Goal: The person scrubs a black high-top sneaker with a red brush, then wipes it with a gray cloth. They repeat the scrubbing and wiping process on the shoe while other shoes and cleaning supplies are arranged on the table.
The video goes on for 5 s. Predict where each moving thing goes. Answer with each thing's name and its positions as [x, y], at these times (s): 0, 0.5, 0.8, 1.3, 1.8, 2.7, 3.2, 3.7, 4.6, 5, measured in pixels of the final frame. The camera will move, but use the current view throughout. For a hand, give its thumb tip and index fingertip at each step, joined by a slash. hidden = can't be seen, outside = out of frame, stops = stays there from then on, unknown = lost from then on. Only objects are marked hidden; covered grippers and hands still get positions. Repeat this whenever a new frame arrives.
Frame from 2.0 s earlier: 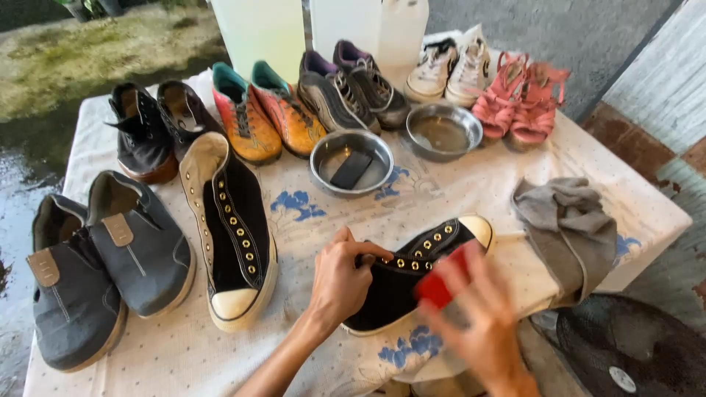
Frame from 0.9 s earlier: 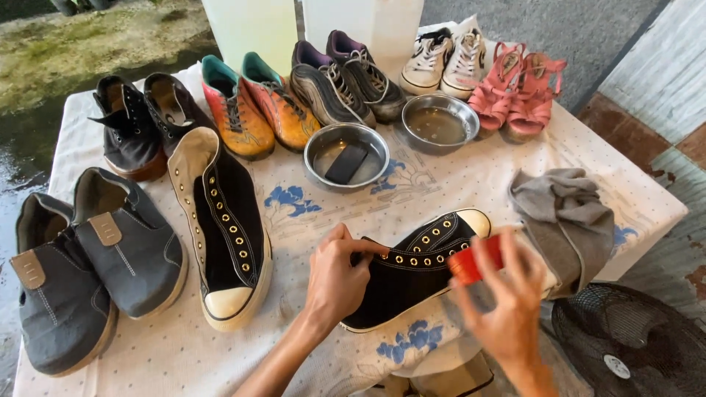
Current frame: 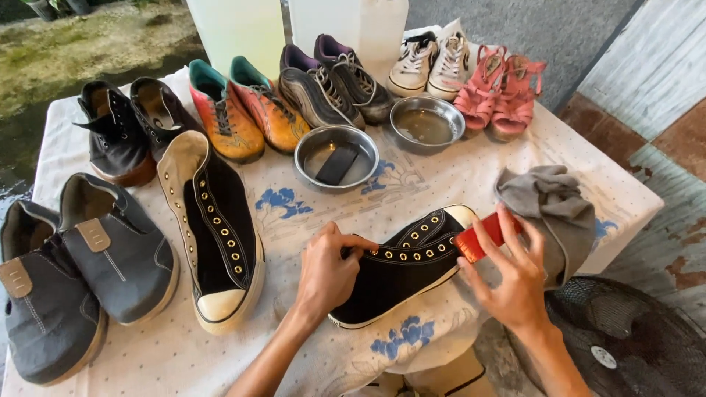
red shoe brush: [487, 235] [470, 250] [482, 237] [462, 242] [440, 244] [471, 241] [472, 234] [490, 237] [485, 232] [448, 255]
right hand: [462, 261]/[475, 222] [450, 279]/[457, 236] [453, 261]/[468, 224] [427, 267]/[450, 223] [411, 272]/[432, 228] [436, 259]/[460, 227] [433, 253]/[465, 217] [459, 260]/[488, 224] [449, 251]/[478, 218] [415, 284]/[436, 238]

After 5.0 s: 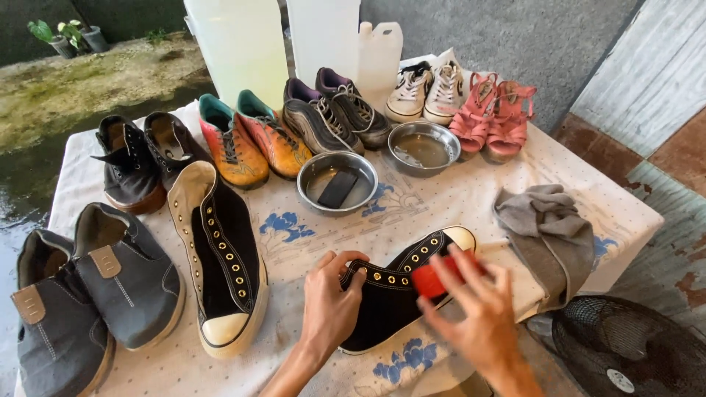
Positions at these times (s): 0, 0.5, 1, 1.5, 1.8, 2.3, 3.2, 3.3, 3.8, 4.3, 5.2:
red shoe brush: [445, 275] [422, 283] [439, 271] [425, 268] [421, 281] [429, 279] [420, 292] [429, 260] [401, 256] [418, 263] [436, 268]
left hand: [363, 272]/[368, 262] [360, 271]/[370, 262] [362, 270]/[369, 262] [362, 269]/[369, 261] [362, 269]/[369, 261] [362, 269]/[370, 263] [360, 268]/[368, 261] [361, 268]/[369, 262] [359, 268]/[367, 247] [362, 268]/[365, 247] [366, 266]/[368, 257]
right hand: [414, 304]/[432, 258] [400, 310]/[408, 264] [423, 309]/[425, 264] [428, 312]/[412, 266] [422, 326]/[406, 282] [419, 320]/[418, 276] [411, 329]/[399, 326] [426, 301]/[416, 257] [407, 299]/[386, 258] [422, 304]/[402, 261] [439, 307]/[424, 266]

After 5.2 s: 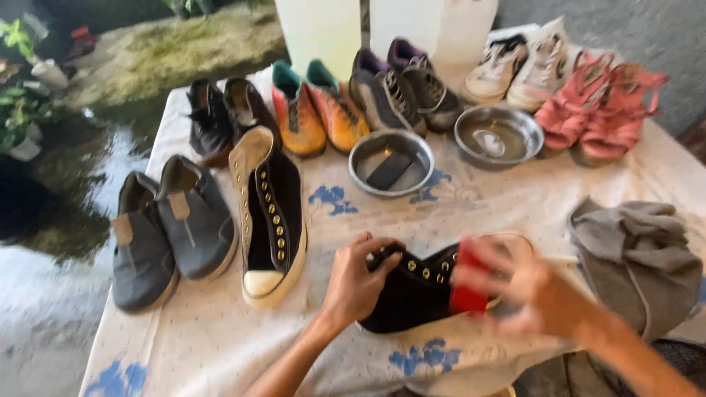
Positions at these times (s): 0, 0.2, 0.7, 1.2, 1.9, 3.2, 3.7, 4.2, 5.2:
black high-top sneaker: [437, 286] [437, 287] [436, 289] [439, 289] [428, 291] [423, 282] [422, 282] stops
red shoe brush: [472, 276] [466, 291] [471, 304] [472, 292] [449, 270] [431, 281] [433, 271] [427, 262] [414, 269]
left hand: [399, 255]/[403, 247] [400, 256]/[398, 244] [400, 258]/[393, 250] [397, 256]/[392, 261] [401, 256]/[391, 260] [400, 247]/[391, 247] [398, 246]/[391, 243] [398, 241]/[393, 244] [395, 236]/[392, 245]
right hand: [468, 316]/[457, 271] [459, 338]/[449, 296] [474, 352]/[451, 307] [478, 342]/[452, 293] [451, 306]/[434, 269] [429, 323]/[420, 279] [434, 308]/[420, 273] [429, 302]/[415, 263] [418, 302]/[402, 261]

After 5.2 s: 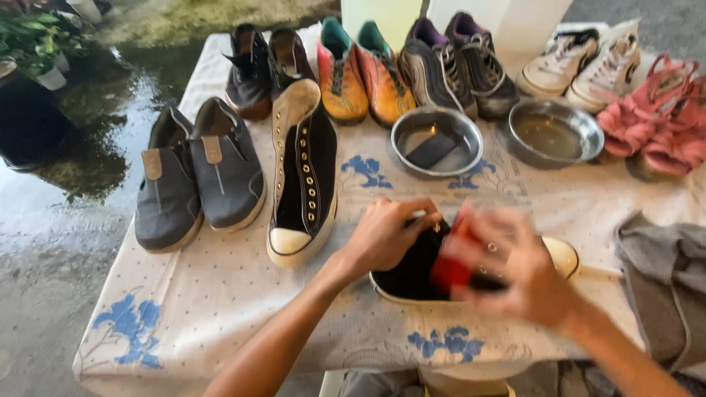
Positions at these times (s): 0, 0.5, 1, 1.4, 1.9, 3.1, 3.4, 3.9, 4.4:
black high-top sneaker: [455, 266] [459, 268] [463, 265] [458, 271] [460, 271] [469, 270] stops
red shoe brush: [458, 253] [460, 242] [443, 273] [477, 254] [498, 265] [556, 281] [555, 277] [538, 269] [522, 278]
right hand: [453, 287]/[451, 241] [452, 285]/[451, 233] [439, 318]/[425, 273] [466, 294]/[469, 240] [482, 302]/[495, 254] [512, 286]/[563, 265] [512, 276]/[563, 258] [488, 271]/[543, 247] [475, 288]/[520, 257]

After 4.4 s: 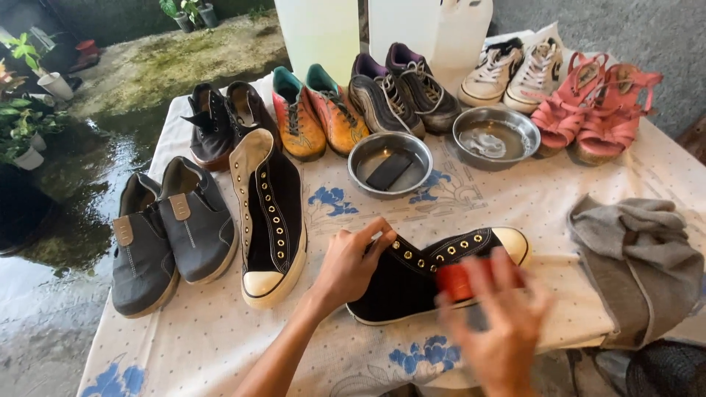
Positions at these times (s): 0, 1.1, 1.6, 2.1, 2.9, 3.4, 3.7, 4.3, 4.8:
red shoe brush: [474, 278] [438, 264] [448, 244] [461, 251] [469, 262] [448, 260] [485, 262] [508, 259] [519, 253]
right hand: [437, 296]/[468, 259] [394, 276]/[435, 245] [405, 257]/[445, 226] [425, 260]/[460, 239] [423, 278]/[457, 248] [405, 272]/[437, 245] [431, 275]/[466, 243] [456, 273]/[478, 243] [463, 274]/[490, 236]

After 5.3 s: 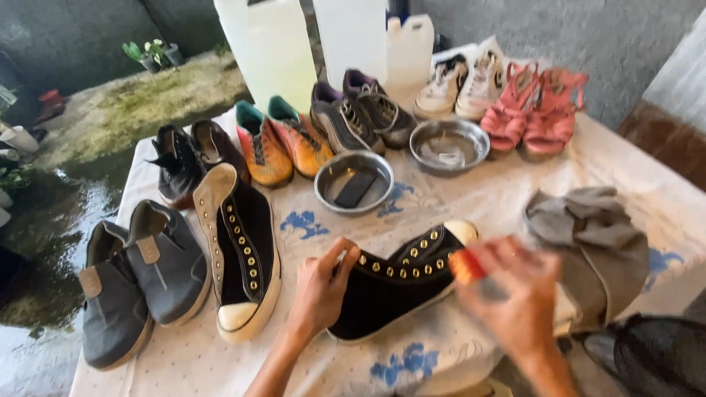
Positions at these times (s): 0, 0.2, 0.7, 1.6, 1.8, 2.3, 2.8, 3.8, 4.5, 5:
red shoe brush: [481, 260] [543, 223] [506, 218] [497, 222] stops
gray cloth: [588, 243] [588, 243] [588, 243] [599, 260] [482, 256] [470, 247] [435, 273] [464, 250] [402, 285] [480, 255]
right hand: [457, 272]/[465, 248] [545, 240]/[561, 210] [502, 240]/[526, 227] [622, 263]/[620, 303] [485, 261]/[492, 243] [457, 270]/[461, 238] [405, 298]/[415, 284] [450, 269]/[451, 251] [371, 317]/[376, 298] [481, 271]/[484, 245]

